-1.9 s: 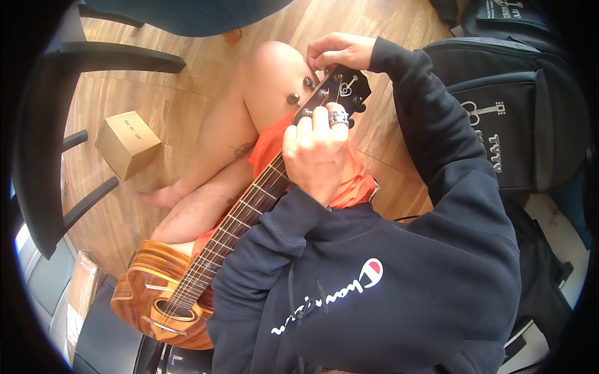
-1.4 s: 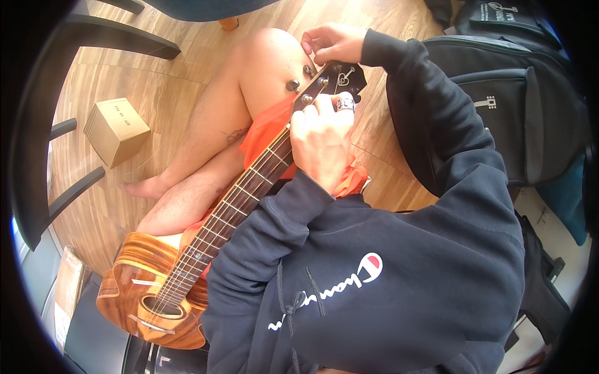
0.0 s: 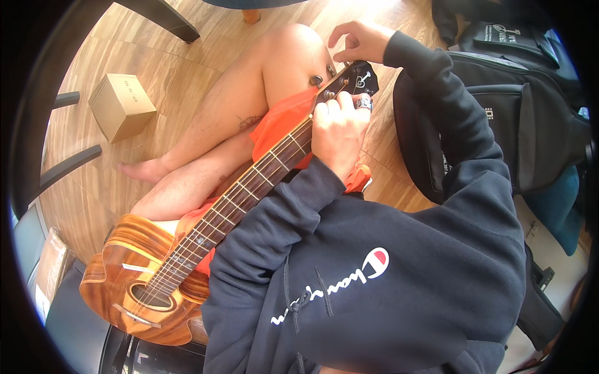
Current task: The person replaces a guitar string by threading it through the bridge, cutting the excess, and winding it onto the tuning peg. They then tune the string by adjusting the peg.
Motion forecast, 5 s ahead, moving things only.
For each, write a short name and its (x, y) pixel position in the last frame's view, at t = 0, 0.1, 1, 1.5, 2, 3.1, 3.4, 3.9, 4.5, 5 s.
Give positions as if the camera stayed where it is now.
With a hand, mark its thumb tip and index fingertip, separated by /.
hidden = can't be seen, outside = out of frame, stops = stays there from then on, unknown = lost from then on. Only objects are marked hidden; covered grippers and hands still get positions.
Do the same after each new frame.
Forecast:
right hand: (338, 60)/(340, 54) (344, 53)/(342, 51) (335, 58)/(330, 57) (337, 55)/(336, 54) (335, 48)/(340, 63) (339, 50)/(339, 62) (339, 55)/(340, 63) (336, 58)/(350, 66) (342, 56)/(349, 57) (343, 58)/(347, 60)

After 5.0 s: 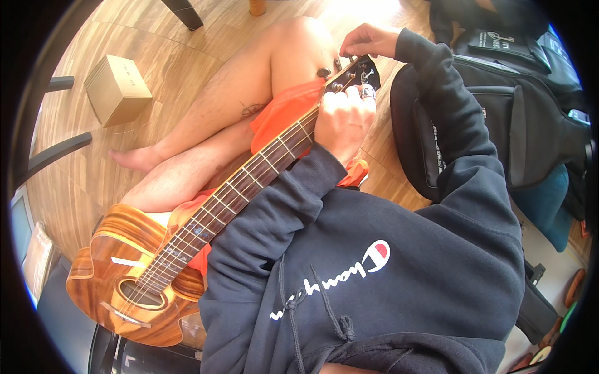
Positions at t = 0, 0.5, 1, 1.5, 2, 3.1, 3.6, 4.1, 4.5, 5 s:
left hand: (360, 103)/(358, 102) (361, 105)/(360, 103) (362, 106)/(360, 105) (361, 103)/(358, 105) (367, 103)/(363, 108) (360, 104)/(357, 109) (361, 103)/(358, 108) (361, 104)/(358, 110) (362, 102)/(358, 110) (364, 109)/(360, 115)
right hand: (347, 54)/(349, 56) (349, 53)/(342, 55) (338, 57)/(344, 58) (338, 57)/(344, 57) (350, 47)/(348, 57) (353, 33)/(345, 43) (351, 34)/(339, 44) (351, 34)/(346, 32) (347, 37)/(340, 38) (344, 55)/(336, 43)

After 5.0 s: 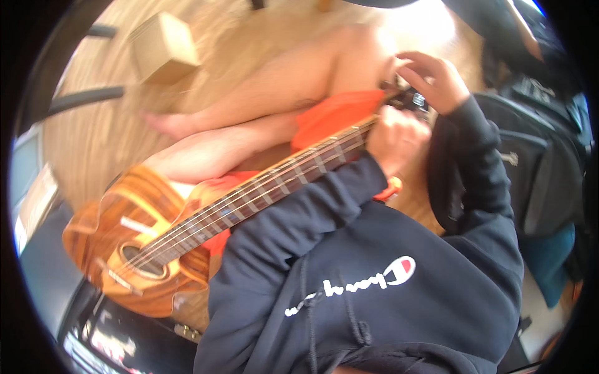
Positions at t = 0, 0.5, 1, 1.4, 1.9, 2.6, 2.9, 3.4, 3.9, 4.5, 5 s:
right hand: (404, 72)/(398, 58) (414, 69)/(404, 69) (394, 68)/(393, 64) (404, 62)/(401, 62) (399, 70)/(401, 63) (394, 68)/(389, 59) (398, 68)/(392, 59) (395, 66)/(394, 66) (409, 72)/(412, 73) (404, 65)/(405, 77) (402, 67)/(398, 72)

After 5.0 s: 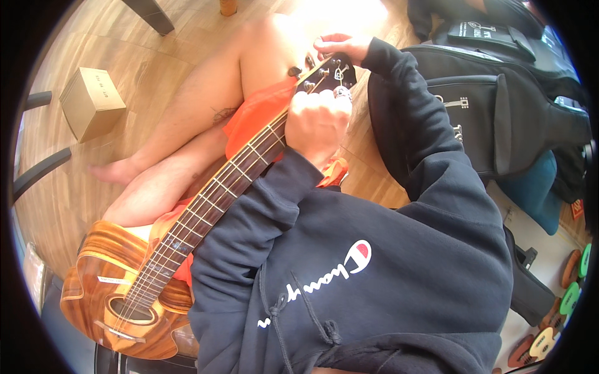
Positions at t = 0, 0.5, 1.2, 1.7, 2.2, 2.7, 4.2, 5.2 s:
wooden acoustic guitar: (153, 278) (156, 274) (156, 276) (158, 276) (162, 271) (163, 268) (158, 285) (159, 284)
left hand: (338, 103)/(336, 107) (339, 103)/(337, 107) (347, 102)/(340, 102) (349, 83)/(342, 83) (347, 94)/(343, 99) (350, 104)/(345, 108) (362, 97)/(358, 100) (363, 98)/(361, 101)
right hand: (317, 46)/(316, 52) (326, 39)/(321, 52) (317, 52)/(322, 67) (315, 36)/(315, 55) (313, 50)/(316, 56) (318, 52)/(316, 65) (325, 53)/(324, 54) (323, 53)/(326, 52)

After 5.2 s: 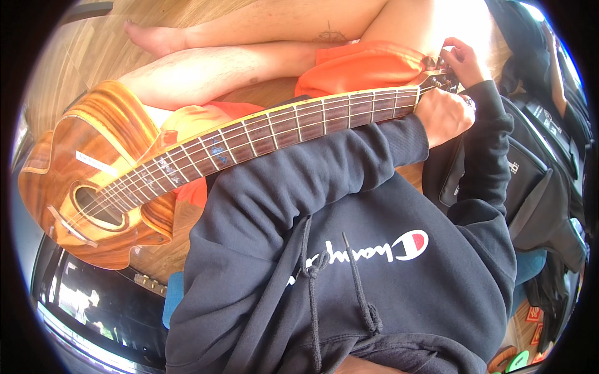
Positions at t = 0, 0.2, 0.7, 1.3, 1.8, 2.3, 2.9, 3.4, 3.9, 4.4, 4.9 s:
wooden acoustic guitar: (142, 183) (142, 187) (139, 193) (181, 149) (155, 175) (152, 175) (208, 125) (204, 119) (197, 125) (121, 190) (118, 196)
left hand: (460, 111)/(455, 112) (458, 115)/(455, 109) (378, 167)/(390, 140) (94, 222)/(85, 220) (76, 232)/(72, 232) (72, 224)/(67, 225) (96, 297)/(86, 297) (107, 211)/(101, 210) (89, 275)/(81, 284) (157, 179)/(143, 176) (157, 190)/(143, 185)
right hand: (439, 51)/(440, 51) (447, 49)/(441, 47) (451, 39)/(443, 42) (464, 48)/(457, 49) (462, 44)/(450, 51) (465, 44)/(451, 50) (463, 38)/(454, 49) (464, 39)/(462, 57) (460, 38)/(461, 58) (443, 54)/(435, 54) (439, 47)/(433, 60)

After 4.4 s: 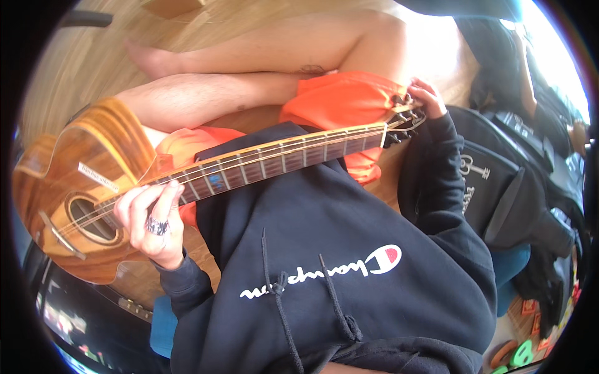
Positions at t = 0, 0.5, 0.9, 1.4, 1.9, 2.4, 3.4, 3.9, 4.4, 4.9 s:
wooden acoustic guitar: (140, 198) (141, 202) (140, 202) (128, 207) (132, 209) (139, 219) (115, 216) (83, 185) (74, 144) (81, 161)
left hand: (183, 188)/(175, 183) (178, 200)/(168, 193) (142, 210)/(127, 209) (101, 229)/(94, 222) (120, 219)/(121, 216) (114, 216)/(121, 225) (75, 203)/(78, 206) (52, 151)/(54, 160) (52, 98)/(53, 110) (59, 109)/(61, 119)
right hand: (414, 87)/(408, 87) (410, 81)/(405, 92) (418, 72)/(414, 81) (437, 51)/(429, 43) (427, 80)/(423, 65) (427, 71)/(418, 73) (429, 71)/(414, 73) (408, 119)/(391, 120) (391, 140)/(377, 142) (428, 160)/(413, 155)

